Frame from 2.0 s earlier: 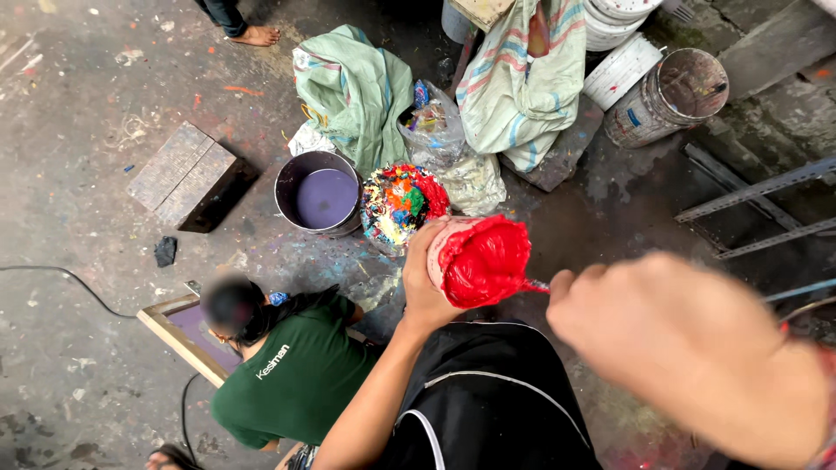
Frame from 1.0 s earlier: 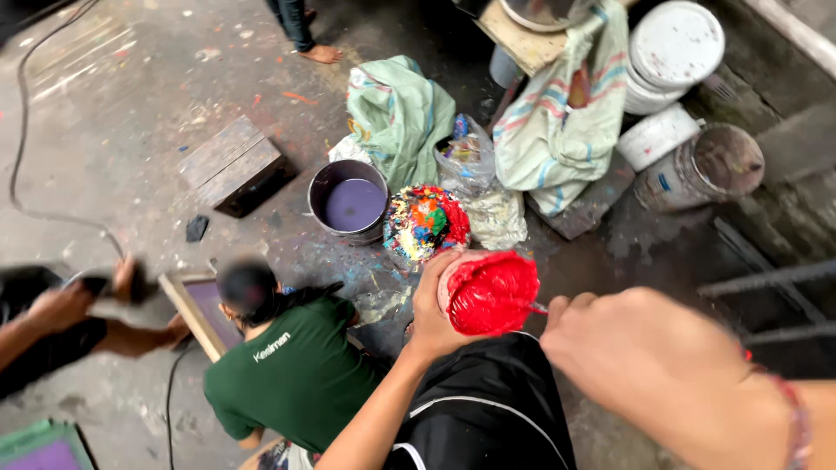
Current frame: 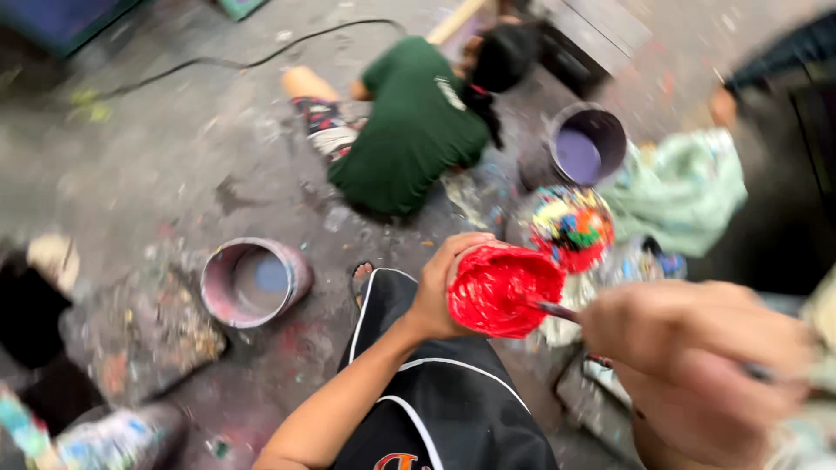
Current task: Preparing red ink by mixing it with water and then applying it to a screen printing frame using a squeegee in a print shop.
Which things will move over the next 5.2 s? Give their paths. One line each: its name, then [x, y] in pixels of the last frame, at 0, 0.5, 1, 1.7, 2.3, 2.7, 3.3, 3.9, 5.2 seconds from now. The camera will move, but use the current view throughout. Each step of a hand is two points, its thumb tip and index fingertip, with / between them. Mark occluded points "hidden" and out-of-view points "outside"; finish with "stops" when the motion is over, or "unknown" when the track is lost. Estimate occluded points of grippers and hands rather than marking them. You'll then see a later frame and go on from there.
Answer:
cup of red ink: [503, 290] [258, 298] [91, 302] outside outside outside outside outside outside
wooden stirring stick: [627, 332] [146, 350] outside outside outside outside outside outside outside
left hand: [503, 331]/[483, 243] [294, 330]/[215, 279] [137, 307]/[50, 293] [21, 177]/outside outside outside outside outside outside
right hand: [673, 367]/[679, 386] [118, 370]/[202, 337] outside outside outside outside outside outside outside

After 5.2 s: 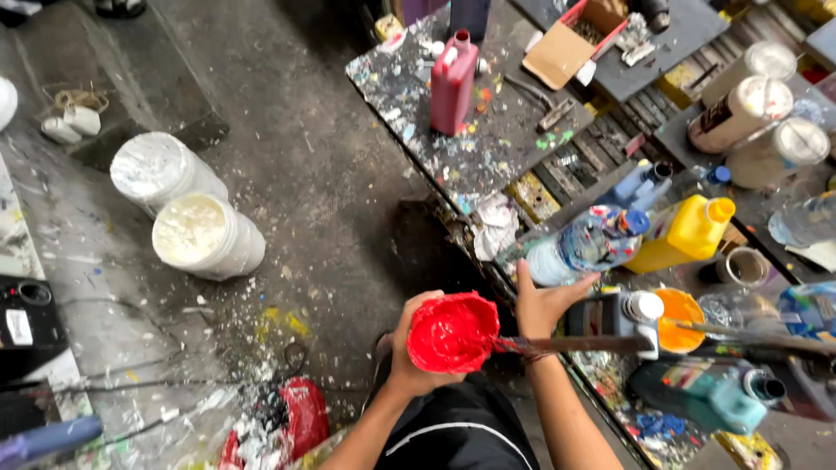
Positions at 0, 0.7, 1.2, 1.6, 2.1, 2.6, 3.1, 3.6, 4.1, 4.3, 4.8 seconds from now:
cup of red ink: [452, 333] [389, 278] [388, 273] [395, 270] [396, 261] [402, 250] [412, 264] [445, 277] [430, 294] [418, 290] [435, 296]
wooden stirring stick: [568, 345] [463, 364] [452, 363] [461, 357] [460, 344] [479, 321] [479, 339] [552, 315] [550, 328] [531, 325] [473, 284]
clear water bottle with blue cap and label: [581, 245] [488, 230] [539, 193] [513, 179] [518, 179] [528, 215] [592, 234] [582, 217] stops
left hand: [466, 372]/[435, 297] [369, 307]/[395, 242] [364, 298]/[397, 237] [371, 294]/[405, 237] [373, 289]/[406, 230] [387, 283]/[410, 220] [401, 301]/[425, 234] [432, 314]/[443, 242] [407, 317]/[460, 259] [399, 317]/[450, 264] [420, 330]/[458, 269]
right hand: [524, 265]/[595, 277] [486, 230]/[511, 198] [511, 180]/[491, 179] [486, 178]/[467, 174] [503, 177]/[482, 177] [515, 219]/[559, 207] [532, 255]/[600, 267] [399, 307]/[470, 272] [386, 320]/[470, 270] [399, 336]/[495, 277] [488, 274]/[471, 305]

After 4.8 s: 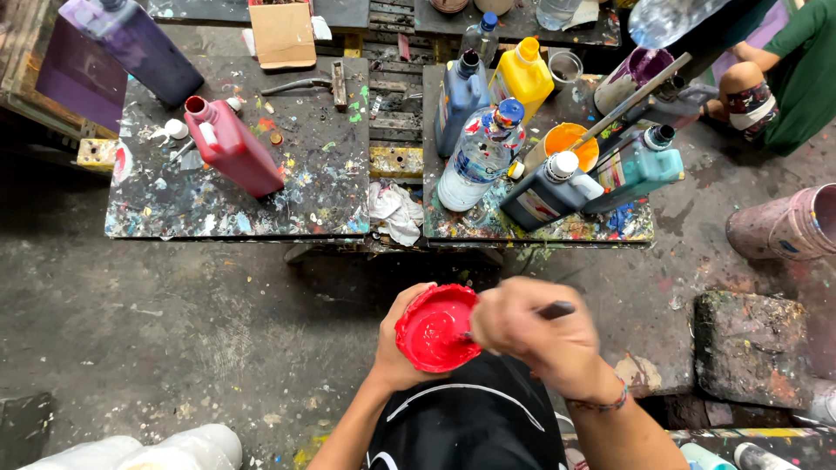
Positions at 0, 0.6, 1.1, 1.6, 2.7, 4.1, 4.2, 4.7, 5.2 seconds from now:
cup of red ink: [440, 328] [451, 313] [444, 306] [442, 306] [461, 311] [552, 345] [579, 347] [730, 371] [772, 344]
wooden stirring stick: [516, 322] [513, 307] [531, 331] [523, 340] [549, 332] [662, 394] [726, 400] outside outside
left hand: [463, 364]/[429, 288] [466, 344]/[431, 276] [464, 338]/[420, 273] [463, 335]/[413, 275] [478, 342]/[436, 275] [560, 381]/[537, 302] [584, 385]/[563, 305] [729, 405]/[715, 325] [771, 380]/[761, 307]
right hand: [523, 306]/[529, 337] [534, 299]/[549, 331] [546, 331]/[555, 356] [546, 334]/[550, 358] [575, 331]/[573, 357] [709, 410]/[687, 432] [782, 427]/[741, 444] outside outside

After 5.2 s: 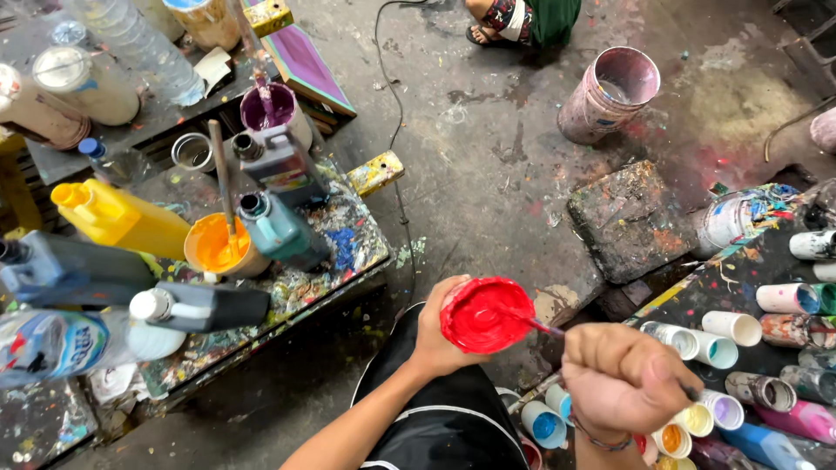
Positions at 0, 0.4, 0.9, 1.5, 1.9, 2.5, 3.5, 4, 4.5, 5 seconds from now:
cup of red ink: [486, 315] [513, 231] [501, 104] [477, 12] outside outside outside outside outside outside
wooden stirring stick: [594, 350] [612, 217] [606, 47] outside outside outside outside outside outside outside
left hand: [497, 352]/[464, 282] [520, 260]/[488, 200] [519, 131]/[475, 83] [499, 26]/outside outside outside outside outside outside outside
right hand: [645, 366]/[625, 388] [658, 214]/[641, 244] [649, 25]/[632, 69] outside outside outside outside outside outside outside

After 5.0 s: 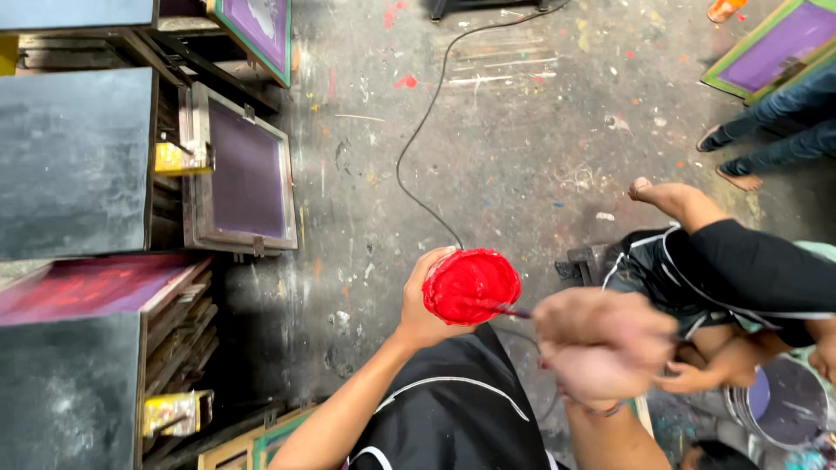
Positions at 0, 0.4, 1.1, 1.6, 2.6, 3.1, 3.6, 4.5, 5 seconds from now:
cup of red ink: [472, 286] [518, 170] outside outside outside outside outside outside outside
wooden stirring stick: [562, 320] [656, 128] outside outside outside outside outside outside outside
left hand: [484, 321]/[449, 254] [531, 200]/[498, 137] [586, 29]/outside outside outside outside outside outside outside
right hand: [615, 336]/[600, 354] [693, 143]/[688, 154] outside outside outside outside outside outside outside

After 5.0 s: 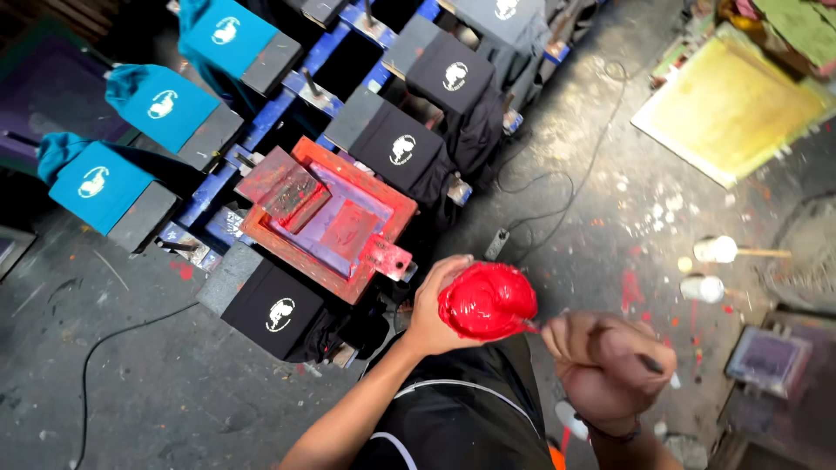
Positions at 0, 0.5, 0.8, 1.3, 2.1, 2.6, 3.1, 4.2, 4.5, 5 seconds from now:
cup of red ink: [487, 300] [500, 270] [480, 286] [445, 306] [372, 309] [353, 314] [346, 287] [335, 266] [333, 265] [316, 281]
wooden stirring stick: [581, 343] [609, 235] [587, 238] [520, 237] [427, 239] [381, 261] [381, 214] [353, 191] [356, 208] [334, 193]
left hand: [493, 336]/[465, 260] [526, 303]/[466, 247] [517, 308]/[442, 275] [478, 324]/[396, 300] [414, 326]/[330, 309] [388, 334]/[307, 310] [380, 299]/[299, 286] [371, 275]/[288, 268] [369, 272]/[286, 269] [358, 278]/[275, 278]
right hand: [647, 331]/[633, 355] [667, 198]/[655, 216] [618, 223]/[636, 216] [551, 212]/[559, 222] [458, 193]/[468, 215] [393, 229]/[423, 241] [399, 151]/[418, 186] [351, 150]/[385, 163] [353, 165]/[384, 167] [359, 177]/[313, 143]

